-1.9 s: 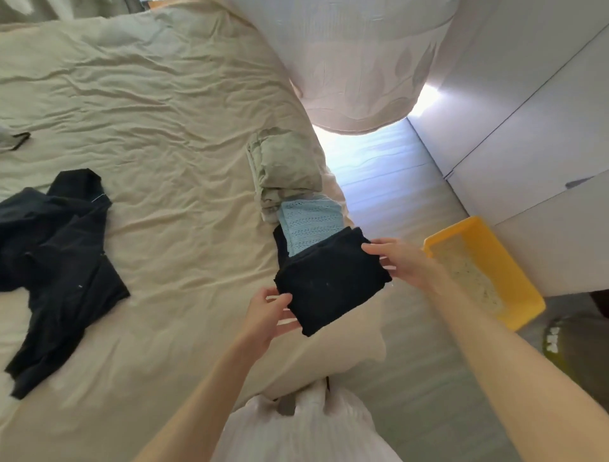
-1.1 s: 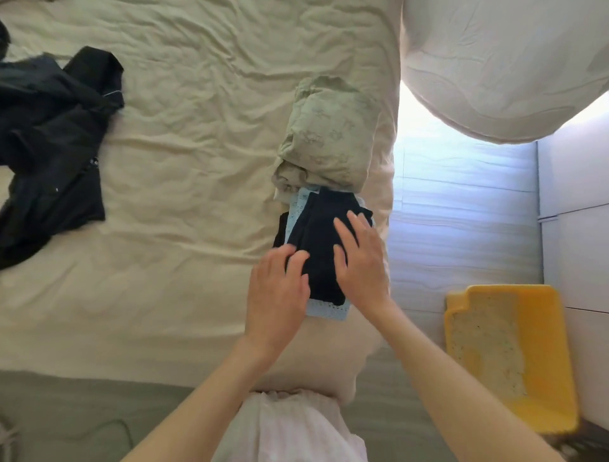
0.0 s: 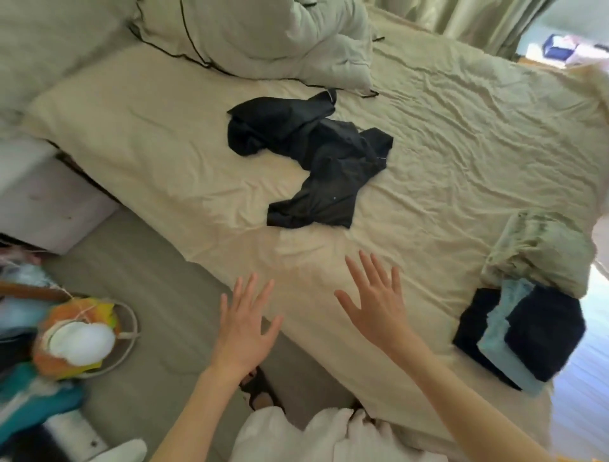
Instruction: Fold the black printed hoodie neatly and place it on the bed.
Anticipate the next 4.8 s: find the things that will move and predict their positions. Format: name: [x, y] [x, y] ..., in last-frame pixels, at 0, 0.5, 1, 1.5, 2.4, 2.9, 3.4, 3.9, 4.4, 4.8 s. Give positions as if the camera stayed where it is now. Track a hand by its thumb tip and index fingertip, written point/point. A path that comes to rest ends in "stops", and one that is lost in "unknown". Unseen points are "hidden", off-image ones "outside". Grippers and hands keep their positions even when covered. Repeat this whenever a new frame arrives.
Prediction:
black T-shirt with butterfly print: [324, 198] [324, 198] [324, 198] [319, 186] [246, 192] [251, 196] [247, 211] [247, 206] [256, 217] [252, 201]
left hand: [280, 309]/[269, 272] [164, 268]/[154, 239] [229, 225]/[233, 209] [244, 225]/[248, 221] [164, 215]/[165, 217] [202, 218]/[201, 207] [233, 239]/[240, 242] [231, 191]/[237, 185] [253, 226]/[265, 215] [248, 189]/[256, 189]
right hand: [336, 289]/[347, 254] [224, 238]/[235, 210] [285, 198]/[301, 188] [305, 194]/[306, 197] [266, 184]/[280, 185] [260, 186]/[261, 185] [272, 185]/[283, 189] [263, 208]/[261, 206] [280, 207]/[293, 207] [275, 189]/[273, 190]

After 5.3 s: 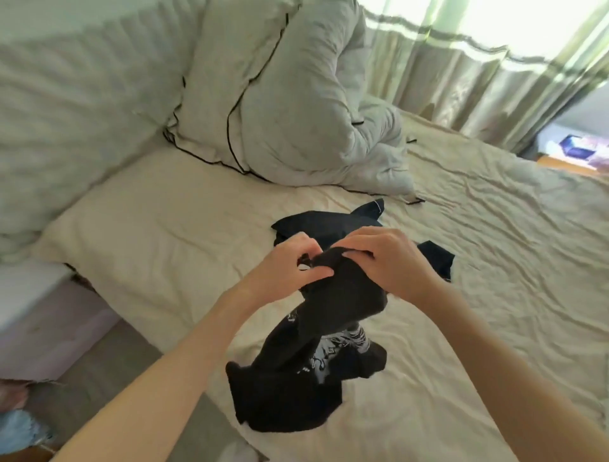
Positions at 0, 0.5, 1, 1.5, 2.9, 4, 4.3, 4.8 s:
black T-shirt with butterfly print: [314, 338] [220, 247] [185, 264] [188, 264] [197, 338] [217, 298] [232, 301] [238, 314]
left hand: [330, 270]/[322, 266] [103, 202]/[109, 196] outside outside outside [135, 219]/[135, 221] [162, 244]/[155, 228] [193, 357]/[175, 341]
right hand: [344, 248]/[330, 243] [262, 93]/[244, 108] [261, 88]/[241, 84] [217, 91]/[232, 107] [292, 186]/[335, 216] [255, 203]/[256, 194] [260, 216]/[266, 199] [301, 354]/[309, 355]

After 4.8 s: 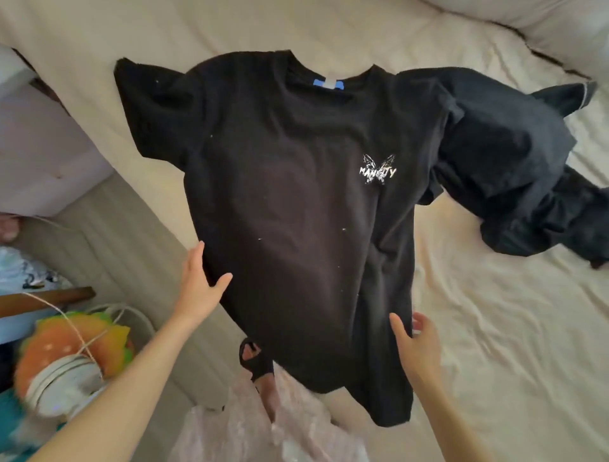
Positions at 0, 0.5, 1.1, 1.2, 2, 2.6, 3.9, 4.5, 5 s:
black T-shirt with butterfly print: [309, 229] [315, 245] [367, 312] [380, 325] [380, 296] [350, 272] [348, 280] [347, 279] [358, 275]
left hand: [229, 272]/[202, 239] [227, 314]/[218, 309] [228, 435]/[230, 432] outside [252, 364]/[250, 350] [200, 262]/[198, 256] [260, 266]/[253, 258] [279, 284]/[282, 279] [304, 302]/[299, 298]
right hand: [392, 313]/[401, 314] [438, 351]/[434, 361] [552, 369]/[546, 388] [567, 382]/[563, 398] [349, 327]/[350, 292] [259, 277]/[255, 243] [239, 182]/[261, 195] [326, 210]/[333, 220] [326, 212]/[333, 211]

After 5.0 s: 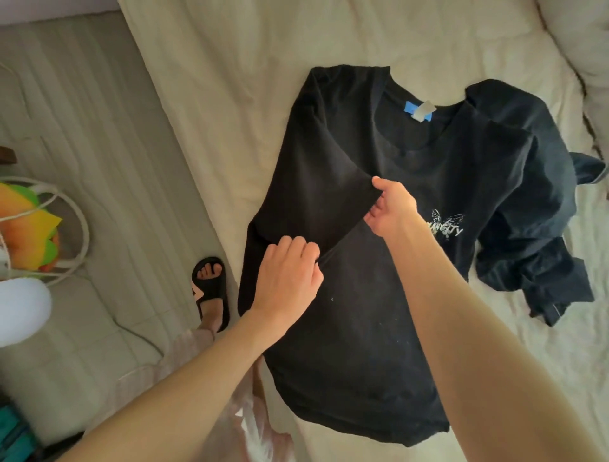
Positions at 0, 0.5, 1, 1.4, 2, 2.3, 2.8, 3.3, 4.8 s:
black T-shirt with butterfly print: [366, 257] [371, 260] [361, 255] [379, 256] [367, 266] [383, 262] [394, 272] [407, 275] [398, 271]
left hand: [312, 267]/[309, 262] [273, 230]/[260, 217] [256, 229]/[249, 226] [292, 262]/[303, 226] [355, 257]/[366, 224] [353, 252]/[362, 224] [481, 205]/[515, 169] [499, 165]/[513, 162] [525, 163]/[527, 153]
right hand: [365, 183]/[366, 184] [373, 170]/[383, 174] [317, 96]/[325, 98] [343, 235]/[351, 206] [484, 220]/[462, 234] [493, 222]/[484, 221] [448, 242]/[446, 235] [499, 222]/[491, 218] [474, 247]/[459, 241]

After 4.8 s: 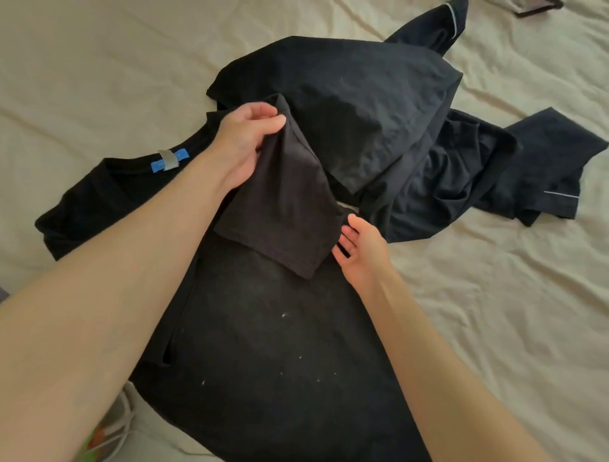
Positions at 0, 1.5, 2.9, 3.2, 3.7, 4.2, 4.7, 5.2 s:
black T-shirt with butterfly print: [271, 305] [262, 301] [270, 300] [265, 308] [255, 330] [250, 339] [216, 354] [203, 258]
left hand: [283, 118]/[277, 108] [296, 174]/[296, 134] [156, 382]/[138, 366] outside/[201, 456] outside outside outside outside
right hand: [343, 219]/[340, 219] [315, 233]/[320, 199] [274, 421]/[272, 381] [300, 456]/[292, 417] outside outside/[471, 443] [489, 378]/[493, 391] [342, 98]/[340, 94]

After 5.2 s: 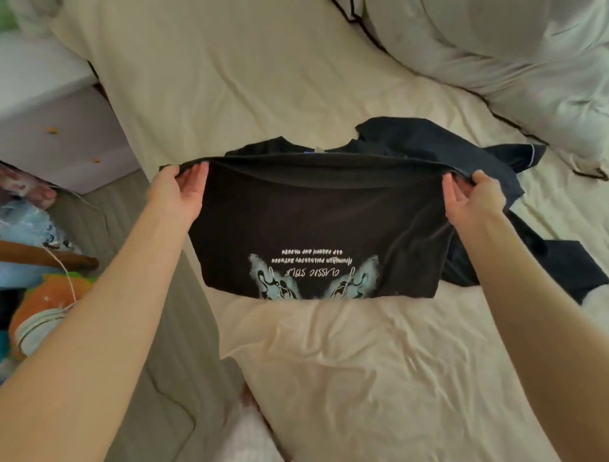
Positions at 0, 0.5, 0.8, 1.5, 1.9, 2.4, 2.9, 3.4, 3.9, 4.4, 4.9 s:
black T-shirt with butterfly print: [319, 224] [318, 213] [317, 213] [310, 226] [357, 222] [362, 233] [370, 236] [356, 285] stops
left hand: [184, 160]/[189, 156] [205, 261]/[198, 263] [219, 256]/[231, 264] [214, 249]/[208, 246] [407, 279]/[401, 258] [325, 300]/[342, 269] [309, 307]/[340, 281] [278, 360]/[303, 333] [329, 262]/[335, 234] [349, 247]/[357, 221] [330, 303]/[336, 277]
right hand: [467, 170]/[464, 168] [414, 265]/[401, 270] [414, 269]/[402, 274] [372, 293]/[384, 279] [449, 263]/[418, 265] [412, 275]/[408, 271] [418, 287]/[422, 291] [395, 360]/[396, 358] [402, 245]/[415, 249] [423, 245]/[428, 245] [388, 268]/[406, 249]

